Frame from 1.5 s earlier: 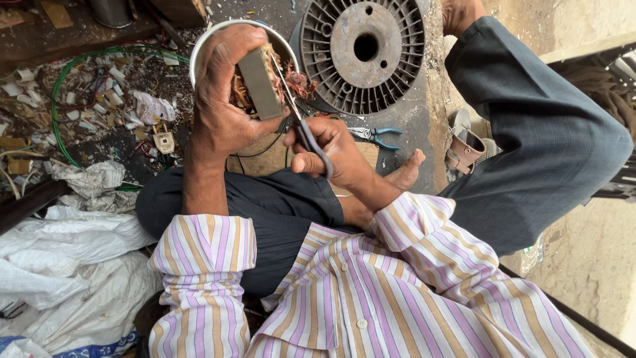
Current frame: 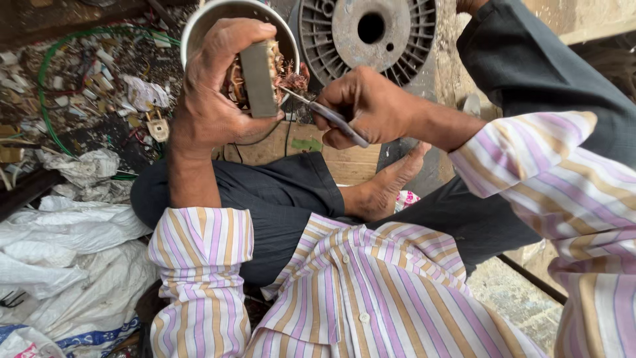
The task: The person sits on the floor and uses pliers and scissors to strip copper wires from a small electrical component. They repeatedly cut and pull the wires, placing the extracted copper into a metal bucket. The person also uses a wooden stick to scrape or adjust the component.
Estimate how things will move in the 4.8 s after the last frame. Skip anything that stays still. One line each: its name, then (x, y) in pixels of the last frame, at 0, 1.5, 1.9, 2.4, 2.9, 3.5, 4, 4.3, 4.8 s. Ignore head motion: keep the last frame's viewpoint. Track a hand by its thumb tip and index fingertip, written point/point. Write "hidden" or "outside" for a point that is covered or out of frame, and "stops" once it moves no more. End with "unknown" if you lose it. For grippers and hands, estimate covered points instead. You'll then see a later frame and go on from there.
small motor stator with copper windings: (258, 80) (197, 48) (204, 59) (212, 47) (225, 43) (216, 46) (225, 60) (225, 55) (219, 56)
grey-handled scissors: (320, 109) (328, 157) stops
blue-handled needle-nose pliers: (370, 125) (370, 125) (378, 135) (303, 120) (294, 96) (275, 92) (284, 91) (276, 92) (267, 93)
left hand: (287, 109)/(266, 41) (130, 38)/(186, 4) (190, 41)/(183, 6) (239, 69)/outside (271, 86)/(204, 2) (256, 87)/(192, 4) (192, 76)/(226, 16) (209, 38)/(222, 14) (206, 46)/(207, 15)
right hand: (324, 147)/(326, 132) (390, 136)/(383, 116) (393, 138)/(389, 129) (315, 157)/(311, 160) (299, 126)/(306, 138) (298, 96)/(283, 138) (296, 115)/(297, 137) (294, 104)/(286, 139) (295, 98)/(297, 140)

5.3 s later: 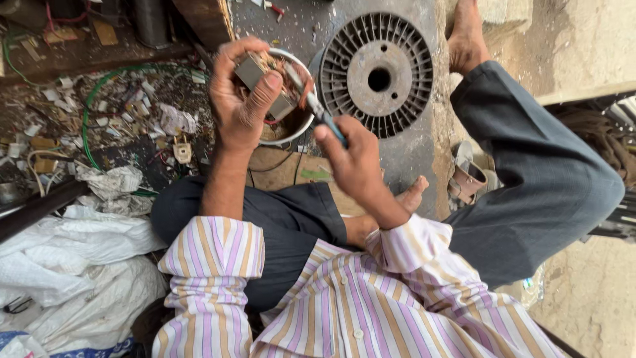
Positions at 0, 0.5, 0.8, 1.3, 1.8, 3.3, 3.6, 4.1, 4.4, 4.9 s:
small motor stator with copper windings: (264, 86) (268, 81) (278, 88) (296, 146) (291, 95) (300, 143) (304, 105) (297, 132) (268, 129) (300, 141)
blue-handled needle-nose pliers: (316, 106) (316, 105) (328, 106) (340, 132) (354, 96) (337, 123) (359, 102) (346, 111) (333, 120) (347, 149)
left hand: (275, 81)/(260, 53) (254, 113)/(267, 47) (275, 117)/(265, 50) (247, 98)/(318, 104) (336, 164)/(258, 64) (264, 106)/(324, 98) (261, 110)/(242, 50) (327, 156)/(273, 97) (213, 107)/(292, 90) (263, 100)/(320, 118)
right hand: (318, 129)/(328, 138) (341, 129)/(324, 148) (340, 132)/(329, 145) (346, 147)/(374, 126) (370, 116)/(371, 135) (345, 144)/(374, 124) (373, 112)/(371, 140) (370, 126)/(369, 153) (344, 143)/(359, 109) (373, 130)/(355, 172)

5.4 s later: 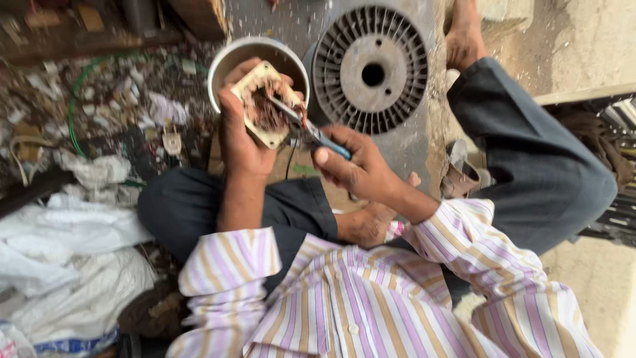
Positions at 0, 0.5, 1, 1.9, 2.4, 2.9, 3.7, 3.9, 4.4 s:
small motor stator with copper windings: (267, 103) (273, 120) (278, 118) (252, 104) (170, 80) (171, 79) (181, 78) (218, 91) (242, 95)
blue-handled needle-nose pliers: (310, 131) (312, 155) (316, 156) (315, 132) (322, 72) (295, 93) (322, 125) (339, 176) (315, 186)
left hand: (227, 98)/(253, 53) (268, 130)/(295, 69) (268, 126)/(294, 66) (231, 109)/(258, 46) (156, 94)/(166, 40) (149, 86)/(172, 44) (146, 82)/(183, 40) (144, 94)/(220, 47) (210, 108)/(235, 44)
right hand: (318, 155)/(311, 149) (309, 197)/(317, 198) (306, 199)/(308, 195) (315, 176)/(309, 146) (332, 100)/(341, 87) (315, 116)/(303, 123) (347, 143)/(333, 153) (354, 188)/(350, 191) (296, 119)/(299, 107)

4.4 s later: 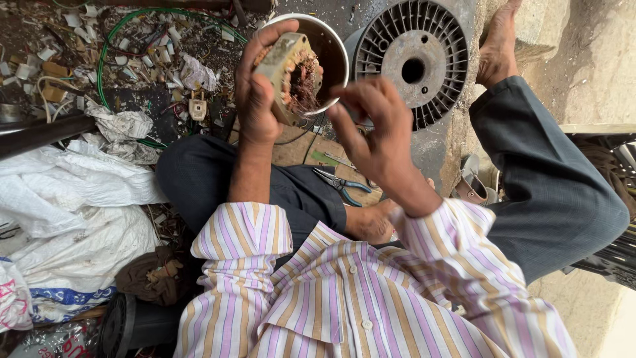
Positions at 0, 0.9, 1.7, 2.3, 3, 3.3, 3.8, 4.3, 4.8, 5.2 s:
small motor stator with copper windings: (288, 78) (296, 78) (284, 67) (247, 57) (279, 72) (290, 76) (322, 100) (306, 80) (289, 61) (263, 61)
left hand: (258, 86)/(288, 26) (283, 91)/(291, 33) (291, 92)/(281, 26) (224, 69)/(219, 5) (254, 86)/(278, 23) (274, 95)/(288, 29) (336, 156)/(310, 48) (318, 130)/(310, 39) (244, 94)/(274, 24) (191, 60)/(252, 27)
right hand: (334, 111)/(338, 99) (335, 91)/(333, 92) (314, 88)/(325, 98) (347, 81)/(353, 97) (306, 95)/(329, 89) (321, 97)/(328, 87) (327, 79)/(306, 73) (335, 54)/(311, 55) (349, 132)/(371, 88) (370, 206)/(374, 176)

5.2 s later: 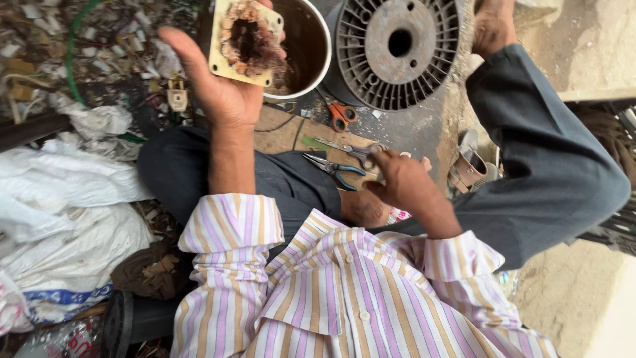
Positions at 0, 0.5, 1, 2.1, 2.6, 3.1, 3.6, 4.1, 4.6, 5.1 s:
small motor stator with copper windings: (246, 42) (284, 104) (303, 102) (365, 122) (401, 147) (393, 150) (425, 135) (468, 109) (440, 95) (478, 111)
long wooden-handled scraper: hidden hidden hidden hidden hidden hidden (288, 186) (319, 232) (334, 230) (334, 199)
left hand: (169, 46)/(232, 5) (274, 122)/(272, 59) (221, 114)/(217, 43) (163, 107)/(141, 82) unknown
right hand: (369, 187)/(371, 157) (313, 172)/(341, 84) (294, 150)/(305, 59) (344, 169)/(351, 82) (377, 201)/(394, 108) (376, 204)/(389, 109) (387, 169)/(430, 99) (420, 113)/(521, 75) (414, 99)/(465, 70) (436, 98)/(524, 92)

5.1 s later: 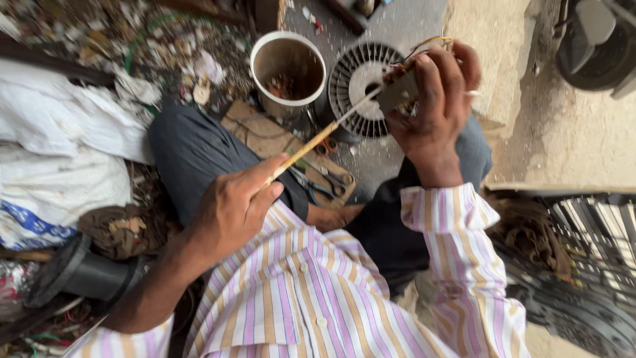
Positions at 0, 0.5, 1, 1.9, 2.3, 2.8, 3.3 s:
small motor stator with copper windings: (407, 84) (440, 95) (458, 97) (507, 106) (504, 112) (487, 110) (476, 101)
long wooden-handled scraper: (311, 145) (327, 141) (345, 131) (429, 139) (432, 150) (415, 145) (403, 114)
left hand: (278, 192)/(281, 160) (273, 190)/(278, 144) (297, 153)/(321, 124) (391, 182)/(406, 141) (399, 190)/(406, 159) (368, 194)/(382, 152) (347, 146)/(362, 116)
right hand: (387, 85)/(422, 56) (511, 73)/(418, 62) (496, 89)/(459, 56) (556, 108)/(524, 88) (557, 107)/(533, 82) (539, 108)/(504, 80) (529, 92)/(481, 78)

